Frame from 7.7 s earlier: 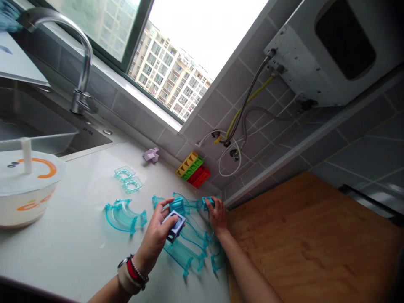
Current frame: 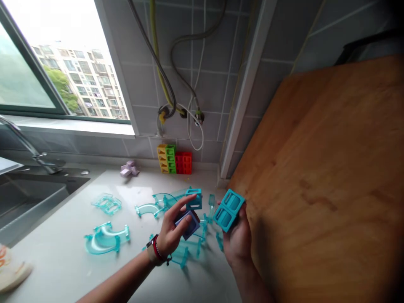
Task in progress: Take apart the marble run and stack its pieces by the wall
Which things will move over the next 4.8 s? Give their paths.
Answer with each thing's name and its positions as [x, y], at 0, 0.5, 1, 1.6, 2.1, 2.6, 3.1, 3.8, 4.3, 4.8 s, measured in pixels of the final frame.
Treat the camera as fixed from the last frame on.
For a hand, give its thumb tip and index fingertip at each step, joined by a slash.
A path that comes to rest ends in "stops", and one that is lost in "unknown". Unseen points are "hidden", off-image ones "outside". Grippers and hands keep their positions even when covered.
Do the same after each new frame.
teal two-cube stack: [196, 237] [210, 222] [208, 214] [204, 223] [210, 206] [214, 209] [217, 208] [212, 183] [202, 167] [200, 165]
single teal cube: [194, 199] [189, 203] [185, 200] [187, 202] [191, 205] [194, 208] [196, 209] [197, 189] [198, 176] [197, 174]
blue-purple cube: [188, 224] [182, 223] [179, 221] [175, 220] [177, 220] [179, 224] [180, 229] [180, 225] [183, 226] [184, 227]
left hand: [190, 217]/[194, 197] [185, 215]/[189, 198] [181, 214]/[185, 199] [182, 212]/[187, 207] [182, 213]/[191, 200] [183, 215]/[194, 201] [186, 220]/[197, 209] [183, 212]/[189, 210] [186, 215]/[191, 215] [188, 216]/[193, 216]

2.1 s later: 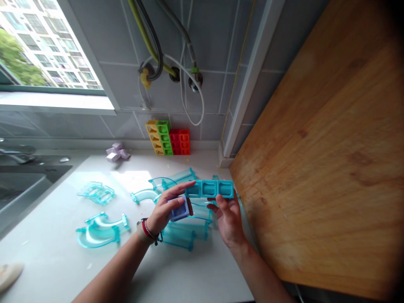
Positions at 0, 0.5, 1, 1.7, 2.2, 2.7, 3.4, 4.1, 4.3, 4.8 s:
teal two-cube stack: [218, 189] [221, 192] [227, 192] [221, 163] [202, 145] [200, 143] [197, 140] stops
single teal cube: [194, 189] [198, 192] [202, 194] [204, 170] [199, 156] [197, 153] [194, 150] stops
blue-purple cube: [180, 208] [182, 212] [185, 217] [183, 212] [187, 213] stops
left hand: [185, 199]/[194, 184] [187, 201]/[197, 184] [191, 208]/[202, 194] [186, 199]/[192, 195] [190, 202]/[196, 200] [191, 202]/[198, 201] stops
right hand: [222, 194]/[224, 184] [214, 196]/[224, 184] [213, 198]/[217, 190] [203, 172]/[210, 166] [199, 152]/[201, 149] unknown

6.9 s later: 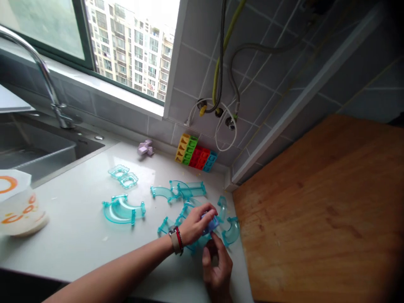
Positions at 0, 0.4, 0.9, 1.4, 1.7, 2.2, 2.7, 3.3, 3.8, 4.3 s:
blue-purple cube: [211, 222] [212, 239] [218, 245] [222, 236] [219, 240] [221, 241] [210, 244] [204, 247] [213, 248] [224, 240]
left hand: [214, 211]/[217, 217] [220, 235]/[225, 232] [188, 249]/[193, 239] [152, 247]/[138, 262] [151, 247]/[139, 262] [152, 248]/[144, 260] [153, 249]/[146, 260] [152, 248]/[143, 260] [150, 246]/[141, 259] [152, 249]/[144, 259]
right hand: [206, 250]/[207, 238] [199, 252]/[197, 256] [203, 249]/[216, 228] [205, 251]/[205, 240] [206, 252]/[209, 232] [204, 252]/[208, 236] [199, 257]/[202, 235] [196, 259]/[195, 239] [200, 258]/[204, 236] [209, 251]/[219, 230]

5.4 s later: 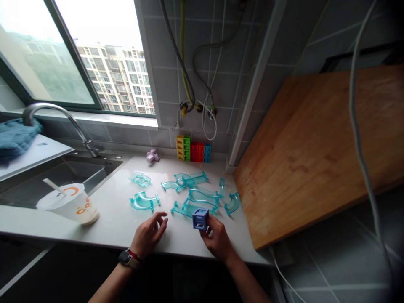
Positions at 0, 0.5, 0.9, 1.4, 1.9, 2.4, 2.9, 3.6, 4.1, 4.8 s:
blue-purple cube: [201, 220] [195, 229] [204, 168] [214, 165] [215, 163] [214, 161] hidden hidden [213, 157] [213, 157]
left hand: [168, 222]/[168, 217] [191, 239]/[205, 223] [204, 172]/[203, 165] [216, 164]/[214, 161] [219, 168]/[219, 163] [218, 169]/[216, 164] unknown
right hand: [203, 229]/[197, 224] [201, 238]/[191, 228] [205, 224]/[208, 205] [198, 227]/[194, 222] stops

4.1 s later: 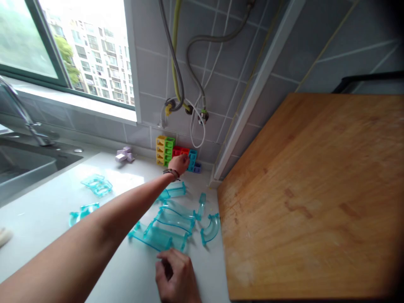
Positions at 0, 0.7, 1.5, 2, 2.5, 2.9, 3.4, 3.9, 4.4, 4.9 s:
teal two-cube stack: [193, 157] [193, 157] [199, 160] [204, 162] stops
single teal cube: [191, 167] [191, 167] [197, 170] [201, 171] stops
blue-purple cube: [198, 168] [198, 168] [204, 170] [208, 172] stops
yellow cube stack: [161, 150] [160, 148] [168, 152] [173, 154] stops
green cube stack: [169, 151] [169, 151] [177, 154] [181, 156] stops
red cube stack: [177, 152] [177, 152] [184, 158] [188, 161] stops
orange-red cube stack: [185, 152] [185, 152] [192, 159] [195, 163] stops
pair of translucent teal curved tracks: [83, 215] [83, 215] [83, 215] [83, 215] [83, 215] [83, 215] [83, 215] [88, 234] [93, 294] [150, 296]
left hand: [187, 160]/[186, 159] [164, 155]/[162, 156] unknown
right hand: [159, 266]/[155, 261] [159, 266]/[155, 260] [160, 266]/[156, 260] [160, 264]/[156, 259] [160, 263]/[157, 264] [162, 264]/[160, 260] [160, 268]/[157, 265] [161, 266]/[157, 268] [157, 271]/[152, 274] [157, 273]/[152, 278]

